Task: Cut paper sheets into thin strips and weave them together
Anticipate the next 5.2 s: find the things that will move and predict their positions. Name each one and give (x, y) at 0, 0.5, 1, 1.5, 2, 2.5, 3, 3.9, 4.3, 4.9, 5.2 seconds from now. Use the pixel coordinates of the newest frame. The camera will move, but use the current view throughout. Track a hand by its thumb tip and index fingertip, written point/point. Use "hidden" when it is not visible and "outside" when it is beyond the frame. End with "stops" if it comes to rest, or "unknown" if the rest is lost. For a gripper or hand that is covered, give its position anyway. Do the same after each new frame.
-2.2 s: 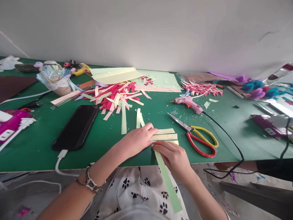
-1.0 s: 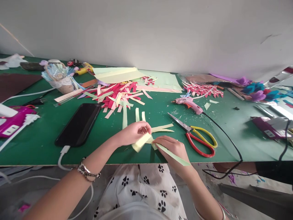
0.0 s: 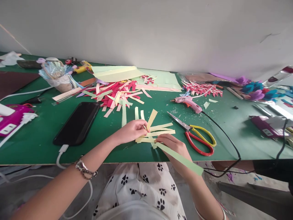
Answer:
woven yellow and green paper strips: (152, 132) (151, 132) (151, 132) (151, 132) (152, 132) (151, 135) (149, 137) stops
light green paper strip: (178, 158) (173, 165) (152, 169) (148, 127) (150, 126) (147, 130) (147, 130) (145, 129) (146, 129) (144, 127) (145, 125)
left hand: (148, 131)/(147, 134) (148, 131)/(147, 134) (147, 131)/(147, 134) (147, 131)/(148, 133) (149, 132)/(149, 133) (142, 139)/(141, 128) (142, 143)/(141, 131) (138, 143)/(137, 142) (138, 142)/(141, 143) (136, 142)/(141, 144) (137, 144)/(141, 145)
right hand: (161, 143)/(155, 144) (163, 147)/(152, 145) (158, 144)/(154, 147) (152, 140)/(154, 138) (153, 139)/(148, 139) (164, 142)/(158, 135) (155, 146)/(149, 135) (151, 148)/(146, 133) (148, 147)/(146, 135) (147, 144)/(145, 134) (147, 143)/(146, 135)

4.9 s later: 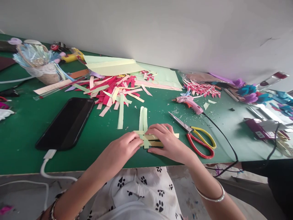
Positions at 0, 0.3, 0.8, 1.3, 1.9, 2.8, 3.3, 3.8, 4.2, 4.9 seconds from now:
left hand: (137, 146)/(141, 148) (138, 148)/(142, 149) (140, 144)/(142, 143) (140, 143)/(143, 142) (145, 144)/(146, 132) (148, 145)/(151, 134) (145, 142)/(145, 140) (143, 144)/(145, 140) (140, 143)/(146, 140) (145, 142)/(145, 135)
right hand: (149, 148)/(147, 137) (148, 147)/(147, 137) (146, 146)/(147, 136) (146, 144)/(146, 136) (151, 144)/(148, 132) (155, 145)/(150, 134) (153, 144)/(150, 136) (148, 145)/(148, 136) (144, 141)/(147, 134) (149, 142)/(147, 135)

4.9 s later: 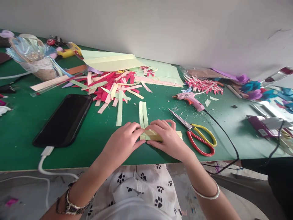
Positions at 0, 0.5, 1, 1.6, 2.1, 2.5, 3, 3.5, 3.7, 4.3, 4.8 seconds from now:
woven yellow and green paper strips: (149, 134) (150, 134) (149, 134) (149, 154) (150, 157) (147, 149) (146, 145) (147, 144) (149, 143) stops
light green paper strip: (146, 121) (146, 121) (147, 121) (147, 136) (148, 138) (146, 130) (145, 128) stops
left hand: (144, 140)/(144, 132) (144, 139)/(144, 134) (141, 143)/(143, 137) (146, 164)/(142, 156) (146, 163)/(142, 162) (144, 156)/(145, 155) (143, 150)/(143, 151) (144, 151)/(143, 146) (144, 150)/(143, 137) (144, 149)/(145, 140) (143, 149)/(144, 144)
right hand: (148, 139)/(146, 132) (148, 139)/(147, 134) (149, 139)/(148, 135) (150, 164)/(149, 157) (155, 160)/(151, 161) (151, 152)/(147, 149) (154, 145)/(151, 151) (152, 145)/(150, 149) (148, 155)/(146, 143) (148, 149)/(145, 139) (148, 148)/(147, 141)

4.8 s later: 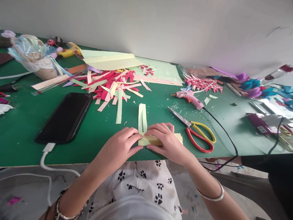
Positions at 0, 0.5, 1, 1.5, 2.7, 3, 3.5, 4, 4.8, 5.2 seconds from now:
woven yellow and green paper strips: (148, 139) (148, 137) (150, 136) (150, 135) (152, 135) stops
left hand: (142, 146)/(143, 141) (142, 142)/(143, 139) (143, 144)/(146, 141) (147, 152)/(148, 141) (147, 157)/(150, 143) (147, 157)/(150, 143) (143, 149)/(144, 134) (142, 144)/(144, 134) (141, 142)/(141, 139) (142, 141)/(141, 139)
right hand: (147, 145)/(146, 138) (149, 142)/(148, 137) (159, 135)/(156, 133) (160, 134)/(157, 136) (162, 133)/(163, 138) (162, 133)/(165, 138) (155, 139)/(154, 130) (148, 143)/(147, 133) (165, 141)/(162, 139) (168, 142)/(167, 137)

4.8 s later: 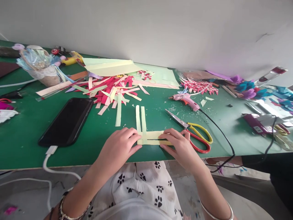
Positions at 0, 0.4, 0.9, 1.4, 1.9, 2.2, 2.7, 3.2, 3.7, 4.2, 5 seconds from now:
left hand: (140, 144)/(140, 140) (141, 142)/(140, 141) (141, 142)/(140, 140) (140, 143)/(141, 140) (140, 143)/(140, 141) (136, 145)/(141, 145) (132, 151)/(140, 145) (132, 152)/(141, 145) (132, 151)/(141, 145) (132, 152)/(141, 145) (123, 117)/(115, 110)
right hand: (163, 142)/(160, 140) (165, 142)/(164, 139) (165, 143)/(163, 142) (163, 137)/(161, 142) (163, 138)/(161, 141) (164, 138)/(160, 141) (149, 142)/(147, 135) (147, 142)/(147, 138) (146, 144)/(143, 135) (147, 143)/(145, 137) (147, 145)/(145, 139)

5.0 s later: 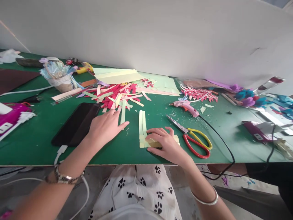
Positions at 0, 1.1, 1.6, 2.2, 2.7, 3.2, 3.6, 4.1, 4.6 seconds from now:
woven yellow and green paper strips: (149, 141) (153, 140) (155, 140) (154, 139) (155, 140) stops
left hand: (127, 121)/(120, 115) (140, 131)/(145, 129) (144, 146)/(148, 144) (148, 150)/(147, 139) (149, 147)/(149, 138) (160, 145)/(146, 145) (161, 146)/(148, 144) (164, 148)/(150, 143) (157, 152)/(149, 138)
right hand: (149, 147)/(147, 142) (161, 147)/(157, 139) (172, 146)/(169, 139) (171, 138)/(165, 139) (173, 137)/(173, 143) (171, 137)/(171, 142) (174, 139)/(169, 144) (171, 149)/(171, 148) (165, 138)/(166, 143)

